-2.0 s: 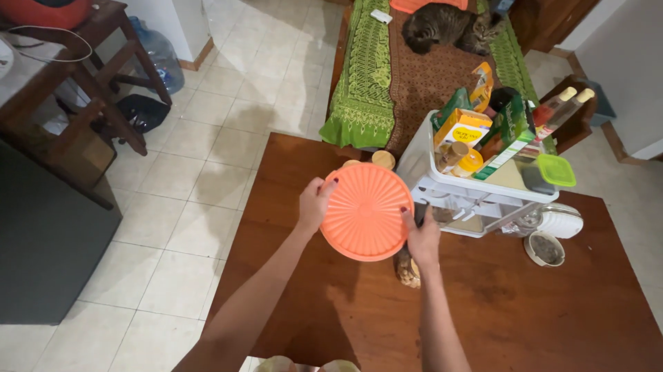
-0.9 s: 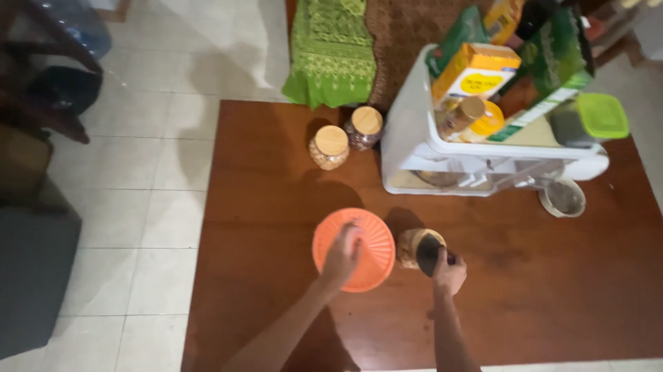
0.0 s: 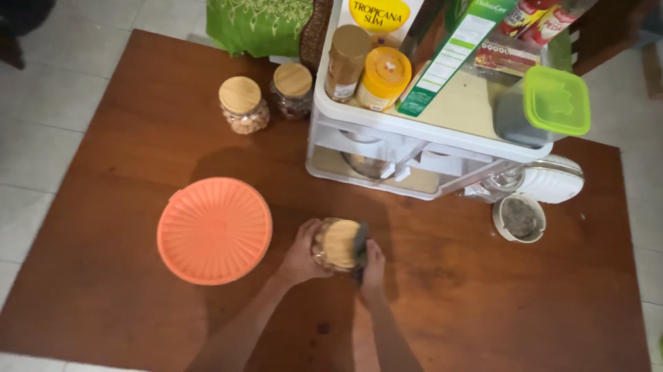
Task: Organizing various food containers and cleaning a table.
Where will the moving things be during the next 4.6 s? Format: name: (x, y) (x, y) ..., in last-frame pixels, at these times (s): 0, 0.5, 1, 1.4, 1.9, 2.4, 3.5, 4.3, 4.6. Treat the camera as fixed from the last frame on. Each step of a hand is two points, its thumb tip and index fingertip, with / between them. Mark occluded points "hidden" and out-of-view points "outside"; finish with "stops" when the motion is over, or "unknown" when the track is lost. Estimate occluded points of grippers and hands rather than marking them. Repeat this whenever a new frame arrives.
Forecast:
dark gray cleaning cloth: (359, 251) (438, 263) (447, 234) (449, 301) (492, 212) (566, 292) (466, 292) (388, 248) (343, 216)
wood-lidded glass jar of tan snacks: (338, 245) (395, 252) (392, 243) (417, 228) (433, 256) (436, 222) (452, 277) (370, 240) (321, 208)
left hand: (332, 272)/(320, 222) (360, 232)/(363, 211) (365, 209)/(372, 196) (356, 198)/(407, 209) (369, 208)/(429, 223) (377, 181)/(420, 186) (420, 249)/(419, 241) (350, 220)/(349, 220) (311, 219)/(304, 194)
right hand: (368, 243)/(358, 234) (456, 243)/(433, 244) (443, 264)/(468, 229) (443, 317)/(426, 310) (492, 198)/(444, 205) (542, 318)/(573, 278) (455, 280)/(457, 271) (369, 245)/(380, 235) (322, 217)/(337, 208)

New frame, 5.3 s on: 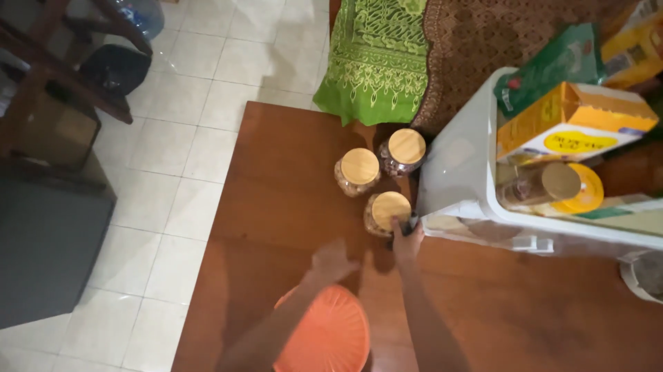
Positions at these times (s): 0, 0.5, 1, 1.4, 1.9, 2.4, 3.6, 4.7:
dark gray cleaning cloth: (407, 226) (408, 277) (412, 248) (354, 166) (438, 197) (427, 209) (394, 247) (403, 266)
wood-lidded glass jar of tan snacks: (357, 172) (358, 169) (328, 180) (353, 223) (410, 272) (383, 246) (363, 213) (341, 210)
left hand: (359, 265)/(341, 241) (371, 187)/(343, 152) (342, 199)/(314, 162) (382, 257)/(342, 181) (413, 269)/(383, 205) (381, 234)/(356, 189) (332, 215)/(320, 173) (346, 232)/(333, 192)
right hand: (392, 220)/(418, 217) (404, 277)/(407, 274) (396, 251)/(409, 233) (368, 221)/(361, 201) (456, 187)/(435, 179) (448, 214)/(435, 206) (414, 228)/(400, 209) (420, 254)/(409, 255)

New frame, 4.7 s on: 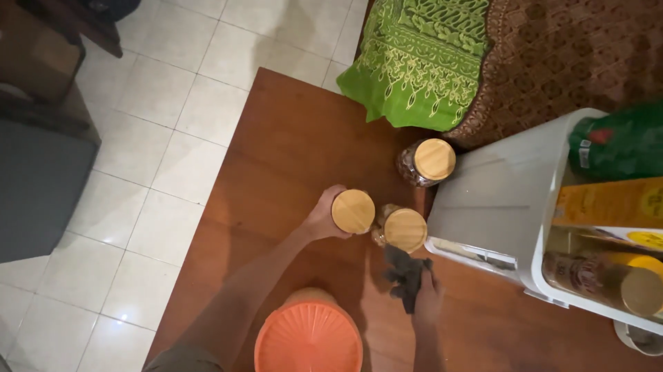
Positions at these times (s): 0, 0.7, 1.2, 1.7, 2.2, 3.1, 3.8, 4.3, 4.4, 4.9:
dark gray cleaning cloth: (405, 277) (393, 277) (384, 288) (495, 266) outside hidden outside outside (411, 371) (366, 305)
wood-lidded glass jar of dark brown snacks: (427, 162) (427, 150) (427, 143) (432, 234) outside hidden hidden outside outside (382, 311)
left hand: (351, 233)/(344, 188) (421, 179)/(415, 129) (422, 163)/(419, 125) (401, 225)/(418, 152) outside/(403, 274) outside outside/(437, 321) outside/(402, 331) outside/(401, 296) (353, 283)/(376, 232)
right hand: (426, 269)/(413, 266) (414, 272)/(401, 269) (404, 285)/(398, 277) (467, 252)/(495, 224) (508, 355)/(537, 280) outside outside/(569, 358) (466, 357)/(433, 316) (440, 324)/(421, 293) (378, 277)/(389, 262)

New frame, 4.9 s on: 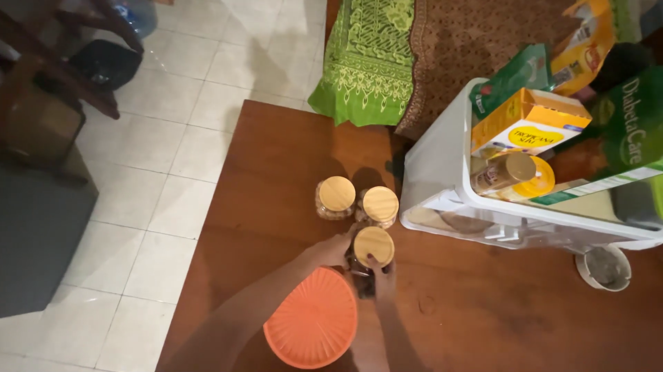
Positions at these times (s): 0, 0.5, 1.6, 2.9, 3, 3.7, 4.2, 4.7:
plastic container with orange lid: (312, 317) (312, 317) (312, 317) (312, 317) (312, 317) (368, 287) (373, 285) (248, 218)
dark gray cleaning cloth: (363, 281) (366, 278) (377, 273) (374, 268) (374, 273) (363, 276) (428, 304) (319, 262)
wood-lidded glass jar of tan snacks: (378, 207) (378, 207) (392, 159) (393, 154) stops
wood-lidded glass jar of tan snacks: (335, 197) (335, 197) (354, 158) (351, 149) stops
wood-lidded glass jar of dark brown snacks: (371, 251) (360, 245) (367, 189) stops
left hand: (349, 268)/(361, 219) (350, 259)/(355, 225) (358, 177)/(361, 145) (301, 245)/(296, 232) (289, 270)/(287, 258) (345, 252)/(348, 246) (345, 251)/(350, 245) (198, 175)/(215, 166)
right hand: (370, 256)/(377, 244) (355, 253)/(369, 240) (392, 174)/(393, 158) (361, 279)/(378, 254) (353, 289)/(368, 268) (359, 292)/(353, 266) (428, 300)/(432, 297) (320, 222)/(322, 216)

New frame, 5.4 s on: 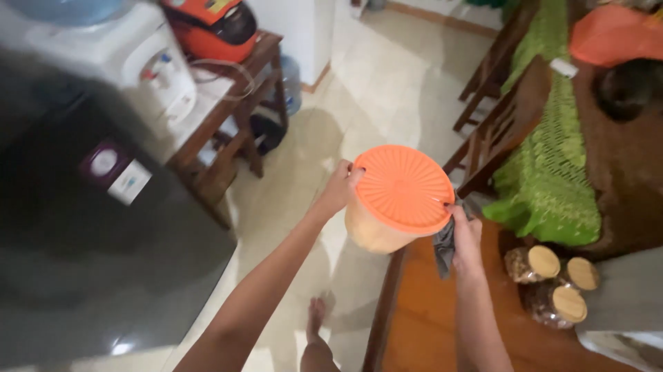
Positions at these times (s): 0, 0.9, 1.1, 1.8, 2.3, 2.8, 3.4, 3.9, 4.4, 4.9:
plastic container with orange lid: (399, 198) outside outside outside outside outside outside outside hidden hidden
dark gray cleaning cloth: (448, 240) (511, 31) (546, 11) outside (577, 4) outside outside (624, 8) (477, 99) (452, 194)
left hand: (361, 168)/(354, 170) outside/(460, 3) outside outside (549, 7)/outside outside outside outside (522, 81)/(526, 88) (497, 185)/(501, 192)
right hand: (450, 206)/(444, 212) (524, 20)/(518, 26) (554, 7)/(550, 12) outside (584, 9)/(580, 13) (581, 3)/(577, 7) outside/(581, 6) (633, 43)/(631, 41) (460, 111)/(473, 117) (434, 214)/(444, 217)

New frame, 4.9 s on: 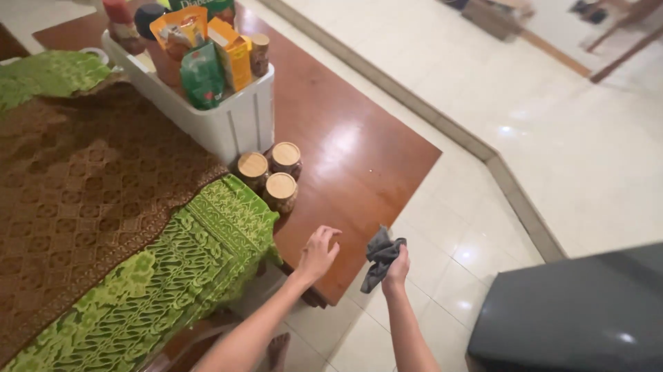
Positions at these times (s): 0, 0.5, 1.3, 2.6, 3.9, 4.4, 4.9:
dark gray cleaning cloth: (380, 258) (338, 237) (350, 227) (392, 155) (428, 158) (396, 171) (404, 133)
left hand: (337, 245)/(339, 235) (329, 243)/(323, 233) (351, 255)/(342, 247) (370, 238)/(360, 234) (388, 192)/(381, 183) (395, 188)/(387, 178) (359, 221)/(348, 211)
right hand: (406, 244)/(388, 243) (336, 246)/(331, 239) (353, 233)/(345, 238) (399, 161)/(390, 160) (436, 171)/(425, 164) (399, 184)/(390, 180) (396, 143)/(391, 134)

